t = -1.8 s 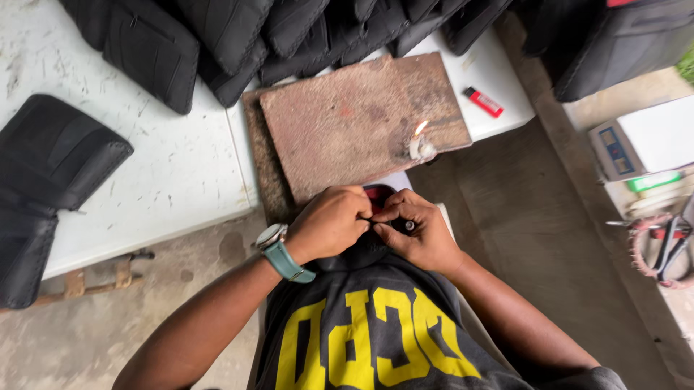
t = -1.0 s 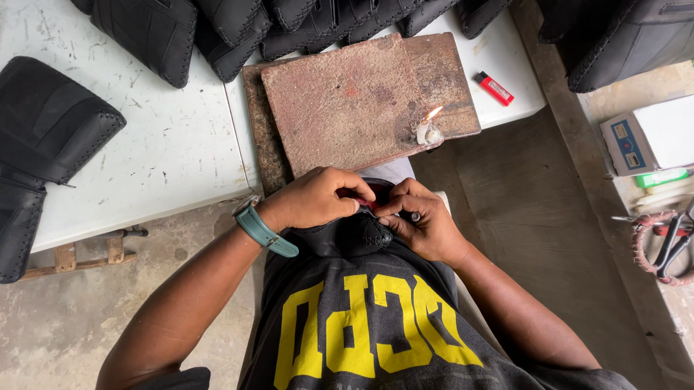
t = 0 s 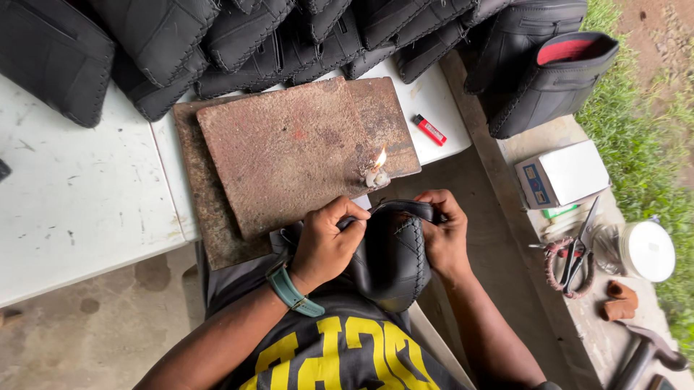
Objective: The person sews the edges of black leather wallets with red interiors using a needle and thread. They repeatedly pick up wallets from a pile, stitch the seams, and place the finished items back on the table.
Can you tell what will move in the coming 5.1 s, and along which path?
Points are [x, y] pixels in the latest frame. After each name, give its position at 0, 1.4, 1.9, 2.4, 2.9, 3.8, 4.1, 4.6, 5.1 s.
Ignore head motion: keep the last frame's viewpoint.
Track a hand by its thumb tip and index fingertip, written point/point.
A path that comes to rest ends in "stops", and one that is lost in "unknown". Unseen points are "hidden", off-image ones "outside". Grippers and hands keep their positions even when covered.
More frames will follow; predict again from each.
black leather wallet with red lining: [390, 255] [393, 225] [396, 226] [394, 231] [395, 230] [392, 228] [392, 227] [356, 222] [337, 278]
dark metal hand tool: hidden hidden hidden hidden hidden hidden hidden [493, 186] [427, 271]
left hand: [360, 220]/[363, 216] [364, 204]/[364, 203] [365, 202]/[365, 201] [364, 208]/[364, 206] [367, 206]/[366, 203] [362, 206]/[361, 204] [363, 205]/[362, 204] [337, 266]/[342, 257] [338, 322]/[345, 320]
right hand: [412, 217]/[420, 208] [407, 181]/[416, 178] [410, 181]/[419, 176] [408, 186]/[418, 182] [410, 184]/[420, 179] [406, 184]/[418, 179] [408, 184]/[418, 179] [484, 204]/[516, 176] [373, 283]/[400, 279]

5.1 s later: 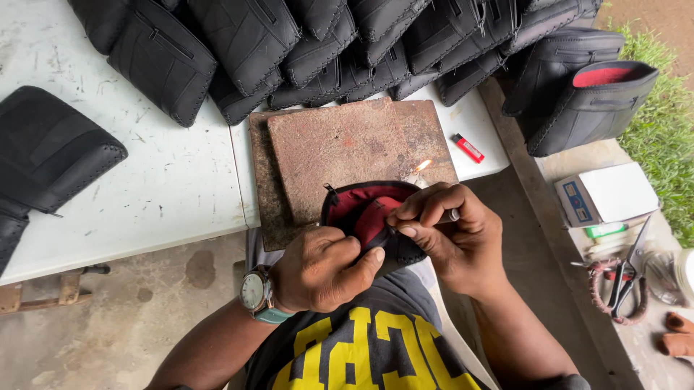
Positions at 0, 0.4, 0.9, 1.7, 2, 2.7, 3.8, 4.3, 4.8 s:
black leather wallet with red lining: [374, 222] [363, 227] [360, 186] [359, 184] [346, 185] [284, 309] outside outside outside
black leather wallet with red lining: [56, 149] [56, 149] [56, 149] [56, 149] [56, 149] [56, 149] [56, 149] [56, 149] [4, 140]
dark metal hand tool: [447, 216] [429, 214] [540, 192] [428, 225] hidden hidden hidden hidden hidden
left hand: [373, 261]/[380, 252] [368, 260]/[373, 258] [336, 232]/[349, 229] [339, 243]/[373, 234] [313, 235]/[332, 219] [195, 363]/[224, 344] [124, 201]/[127, 189] [147, 192]/[140, 182] [68, 182]/[40, 144]
right hand: [403, 228]/[425, 223] [394, 230]/[411, 224] [493, 209]/[495, 190] [415, 215]/[419, 206] [401, 230]/[407, 224] [332, 295]/[361, 256] outside outside unknown

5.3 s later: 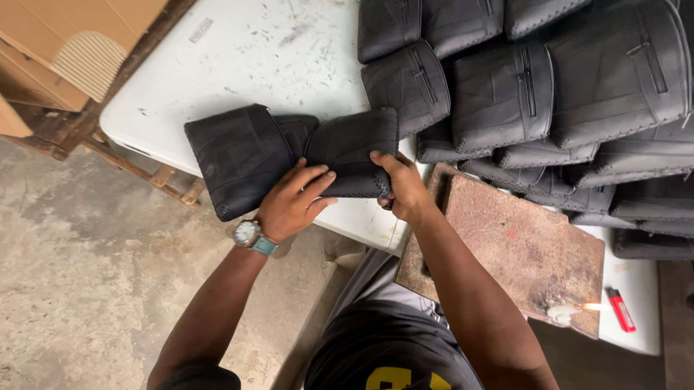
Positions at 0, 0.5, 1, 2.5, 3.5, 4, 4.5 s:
black leather wallet with red lining: [352, 154] [470, 186] [525, 301] outside [580, 371] [560, 386] [510, 313]
dark metal hand tool: hidden hidden hidden hidden outside outside [563, 360]
black leather wallet: [239, 160] [251, 159] [309, 161] stops
black leather wallet: [295, 134] [317, 140] [371, 143] stops
left hand: [327, 199]/[326, 172] [350, 179]/[330, 151] [499, 248]/[507, 220] [529, 354]/[539, 335] [562, 389]/outside [521, 369]/[534, 347] [475, 292]/[481, 291]
right hand: [374, 154]/[374, 159] [516, 224]/[494, 200] [502, 371]/[512, 319] outside/[560, 370] [586, 381]/outside outside [525, 363]/[563, 346]

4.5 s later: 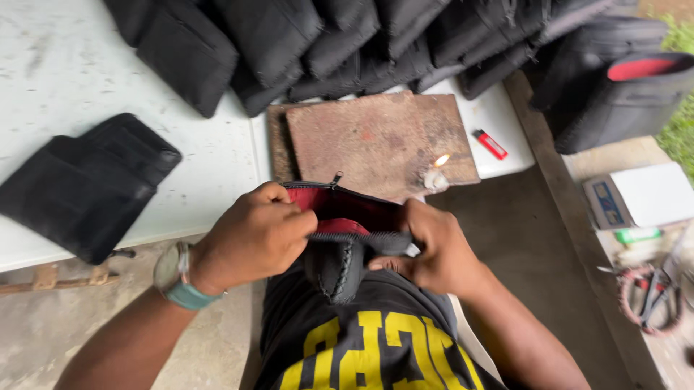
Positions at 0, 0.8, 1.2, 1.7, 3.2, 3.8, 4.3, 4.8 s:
black leather wallet with red lining: [345, 238] [326, 193] [319, 158] [313, 165] [319, 219] [322, 209] [341, 167] [322, 108]
dark metal hand tool: [411, 250] hidden hidden hidden [383, 229] [384, 235] [412, 201] hidden
left hand: [308, 237]/[308, 234] [295, 252]/[313, 236] [265, 225]/[259, 243] [234, 217]/[229, 242] [311, 145]/[296, 154] [316, 137]/[285, 145] [302, 126]/[281, 162] [318, 105]/[298, 125]
right hand: [386, 270]/[405, 238] [372, 247]/[367, 243] [363, 238]/[367, 232] [352, 260]/[345, 261] [359, 233]/[366, 227] [365, 231]/[359, 207] [383, 203]/[362, 188] [359, 153]/[364, 113]

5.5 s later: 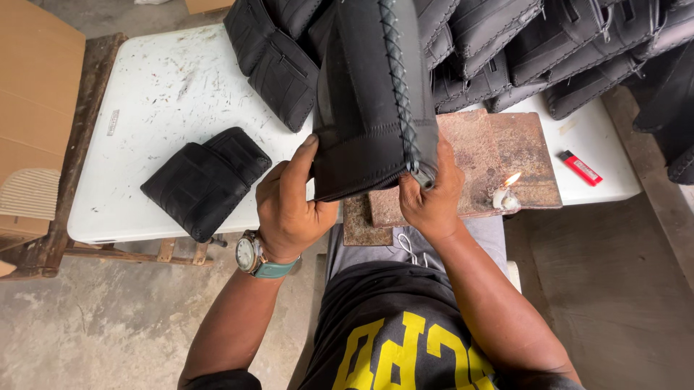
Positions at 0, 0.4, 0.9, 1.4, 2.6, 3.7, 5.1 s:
black leather wallet with red lining: [374, 97] [374, 96] [363, 112] [360, 167] [356, 173] [356, 134] [323, 131]
dark metal hand tool: hidden hidden hidden hidden [406, 186] hidden [388, 215]
left hand: [332, 165]/[307, 139] [326, 163]/[310, 131] [318, 155]/[308, 123] [309, 151]/[307, 158] [331, 86]/[330, 111] [305, 130]/[328, 122] [316, 154]/[328, 141]
right hand: [408, 166]/[431, 133] [410, 165]/[418, 126] [399, 154]/[408, 111] [402, 131]/[396, 128] [403, 132]/[392, 163] [388, 147]/[396, 113] [340, 217]/[368, 186]

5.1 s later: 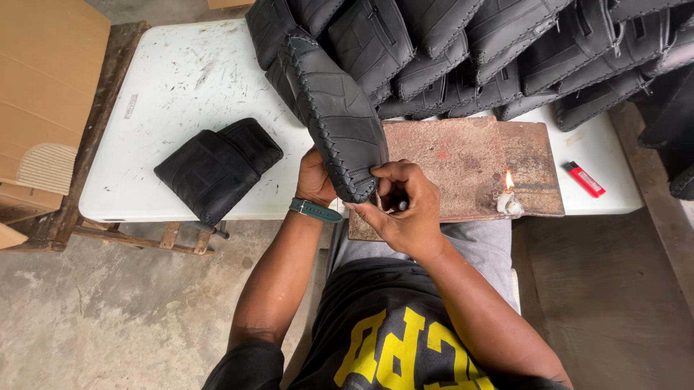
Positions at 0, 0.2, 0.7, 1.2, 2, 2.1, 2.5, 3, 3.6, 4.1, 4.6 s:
black leather wallet with red lining: [338, 119] [352, 107] [348, 154] [337, 146] [377, 173] [391, 173] [427, 193] [433, 141] [390, 121] [339, 131] [380, 161]
dark metal hand tool: [398, 202] [413, 196] [413, 198] [408, 201] hidden hidden hidden hidden [383, 242] [390, 221] [399, 266]
left hand: [328, 144]/[341, 132] [338, 145]/[334, 116] [323, 169]/[327, 138] [327, 158]/[326, 136] [405, 154]/[411, 63] [412, 160]/[420, 111] [478, 202]/[465, 142] [515, 224]/[500, 161] outside/[402, 43] [337, 17]/[359, 31] [368, 115]/[380, 84]
right hand: [351, 202]/[380, 173] [368, 194]/[402, 172] [375, 201]/[390, 168] [371, 198]/[386, 153] [385, 160]/[364, 154] [386, 163]/[365, 155] [423, 168]/[402, 157] [437, 160]/[408, 160] [391, 175]/[364, 210] [403, 163]/[374, 198] [389, 222]/[380, 258]

